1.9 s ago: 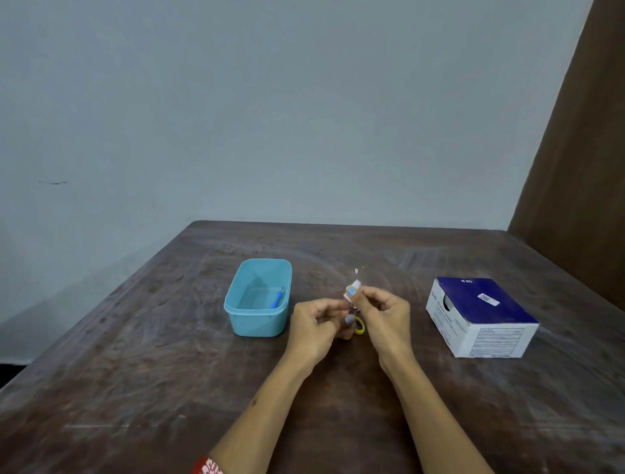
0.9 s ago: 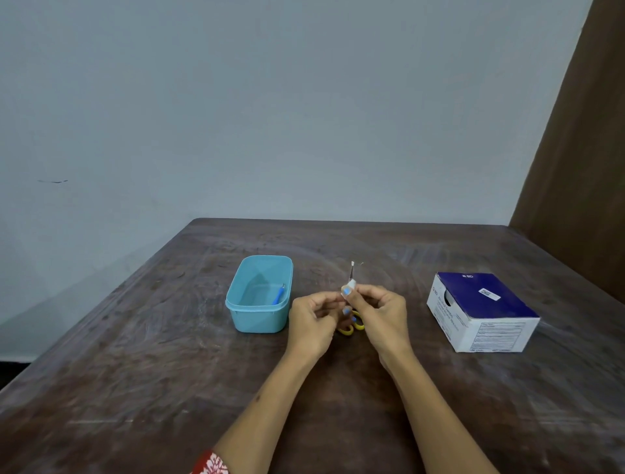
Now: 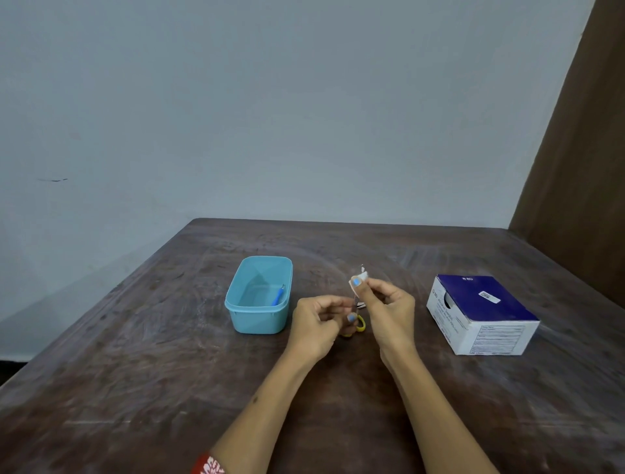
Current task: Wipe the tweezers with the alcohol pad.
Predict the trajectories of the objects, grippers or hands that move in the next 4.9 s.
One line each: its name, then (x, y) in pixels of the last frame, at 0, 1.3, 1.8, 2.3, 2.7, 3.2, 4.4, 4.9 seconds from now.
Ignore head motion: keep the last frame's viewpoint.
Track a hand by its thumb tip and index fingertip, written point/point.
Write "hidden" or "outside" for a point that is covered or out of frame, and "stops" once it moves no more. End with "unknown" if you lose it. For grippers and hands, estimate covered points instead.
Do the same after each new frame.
metal tweezers: (357, 290) (340, 289) (338, 284) (337, 286) (338, 287) (338, 288) (338, 284) (333, 282)
white alcohol pad: (358, 281) (346, 302) (342, 292) (343, 300) (342, 298) (341, 299) (344, 299) (356, 289)
left hand: (351, 316)/(357, 304) (331, 281)/(333, 279) (329, 279)/(333, 281) (329, 280)/(333, 281) (328, 279)/(332, 281) (329, 281)/(335, 282) (330, 279)/(328, 272) (338, 291)/(331, 278)
right hand: (354, 280)/(354, 283) (345, 305)/(344, 297) (341, 302)/(341, 296) (344, 307)/(343, 299) (341, 307)/(341, 300) (341, 304)/(341, 297) (342, 304)/(340, 297) (361, 295)/(357, 282)

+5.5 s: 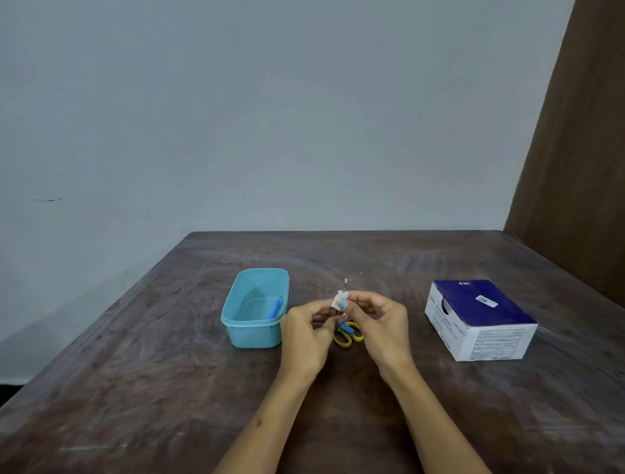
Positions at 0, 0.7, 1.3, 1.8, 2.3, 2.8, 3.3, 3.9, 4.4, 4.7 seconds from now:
white alcohol pad: (340, 300) (342, 299) (350, 295) (346, 296) (342, 299) (348, 295) (346, 295) (349, 293) (343, 296) (353, 289)
right hand: (341, 301)/(342, 295) (344, 301)/(344, 298) (352, 294)/(351, 294) (348, 296)/(348, 296) (343, 301)/(343, 300) (350, 296)/(351, 296) (346, 299)/(347, 294) (351, 297)/(353, 287) (344, 298)/(346, 295) (355, 292)/(358, 286)

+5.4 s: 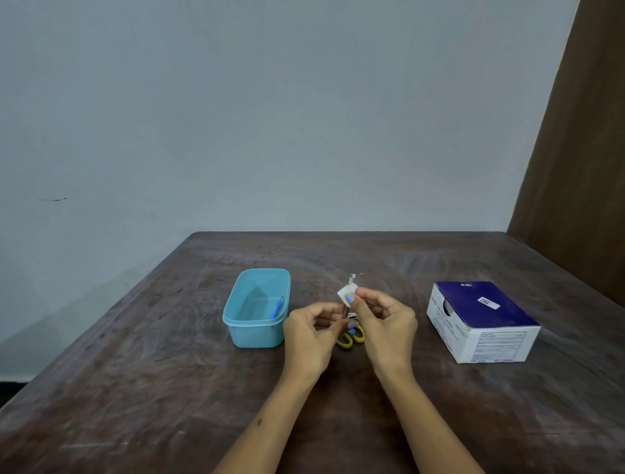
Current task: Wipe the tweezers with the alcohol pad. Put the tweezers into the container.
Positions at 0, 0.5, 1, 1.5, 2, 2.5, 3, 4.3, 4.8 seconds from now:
metal tweezers: (348, 298) (350, 293) (348, 291) (341, 290) (352, 302) (343, 288) (269, 287) (266, 309) (266, 309)
white alcohol pad: (348, 293) (347, 296) (345, 298) (340, 301) (351, 294) (406, 290) (393, 295) (378, 303) (357, 297)
nail file with blue handle: (344, 327) (344, 327) (344, 327) (344, 327) (344, 327) (344, 327) (344, 327) (341, 321) (351, 297)
left hand: (353, 322)/(350, 308) (354, 329)/(353, 305) (340, 324)/(349, 305) (336, 321)/(344, 301) (346, 327)/(351, 311) (342, 315)/(340, 298) (257, 300)/(251, 289) (335, 317)/(327, 324) (354, 320)/(353, 315)
right hand: (351, 298)/(353, 290) (351, 298)/(352, 291) (347, 300)/(349, 295) (342, 303)/(344, 297) (353, 295)/(356, 291) (409, 294)/(415, 288) (399, 296)/(400, 293) (376, 308)/(378, 299) (363, 298)/(364, 285)

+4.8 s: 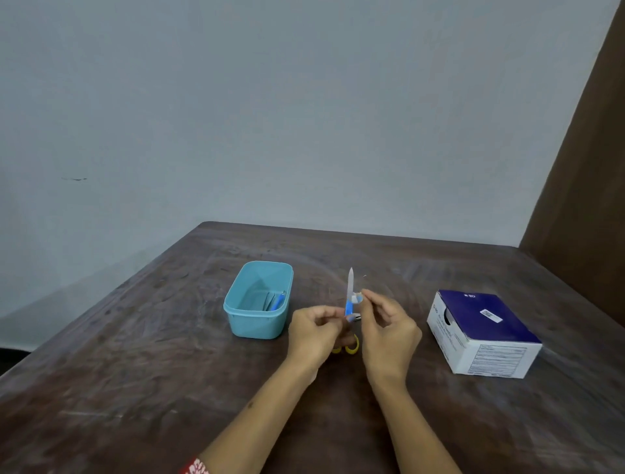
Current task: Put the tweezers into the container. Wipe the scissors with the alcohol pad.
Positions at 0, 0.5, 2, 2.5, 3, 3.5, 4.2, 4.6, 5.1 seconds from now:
white alcohol pad: (356, 297) (342, 306) (359, 294) (354, 300) (348, 309) (337, 317) (341, 316) (340, 309) (338, 321)
nail file with blue handle: (350, 296) (341, 299) (356, 321) (353, 310) (349, 305) (338, 295) stops
left hand: (351, 320)/(351, 315) (338, 323)/(347, 302) (353, 344)/(362, 330) (350, 339)/(357, 323) (343, 332)/(353, 315) (336, 323)/(342, 303) (336, 311)/(337, 301) stops
right hand: (362, 299)/(364, 286) (349, 311)/(342, 298) (363, 303)/(361, 293) (354, 307)/(353, 297) (348, 315)/(348, 309) (338, 319)/(340, 318) (344, 320)/(343, 321) (343, 313)/(341, 306) (338, 326)/(339, 324)

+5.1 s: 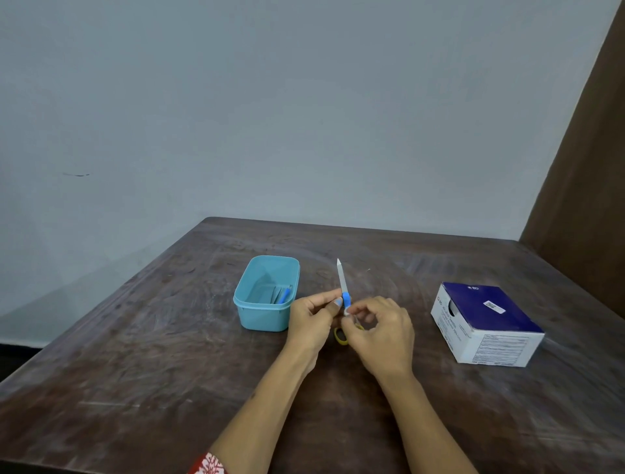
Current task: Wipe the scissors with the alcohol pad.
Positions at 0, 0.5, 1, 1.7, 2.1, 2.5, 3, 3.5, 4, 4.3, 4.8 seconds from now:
white alcohol pad: (347, 313) (351, 293) (357, 300) (359, 298) (361, 294) (362, 287) (363, 290) (354, 301) (362, 288) (351, 305) (348, 303)
nail file with blue handle: (344, 287) (351, 290) (358, 295) (360, 301) (361, 300) (361, 304) (360, 303) (355, 297) (360, 307) (352, 304) (350, 308)
left hand: (340, 303)/(344, 292) (352, 322)/(359, 297) (345, 329)/(360, 308) (350, 334)/(365, 314) (353, 336)/(366, 314) (355, 335)/(366, 315) (353, 332)/(365, 311) (343, 325)/(357, 306) (354, 330)/(359, 313) (344, 332)/(354, 314) (344, 337)/(355, 319)
right hand: (347, 318)/(347, 316) (351, 306)/(351, 296) (358, 305)/(356, 303) (358, 305)/(359, 300) (361, 300)/(359, 294) (360, 300)/(362, 293) (362, 301)/(361, 295) (355, 305)/(352, 302) (362, 303)/(363, 293) (350, 311)/(351, 309) (351, 311)/(351, 306)

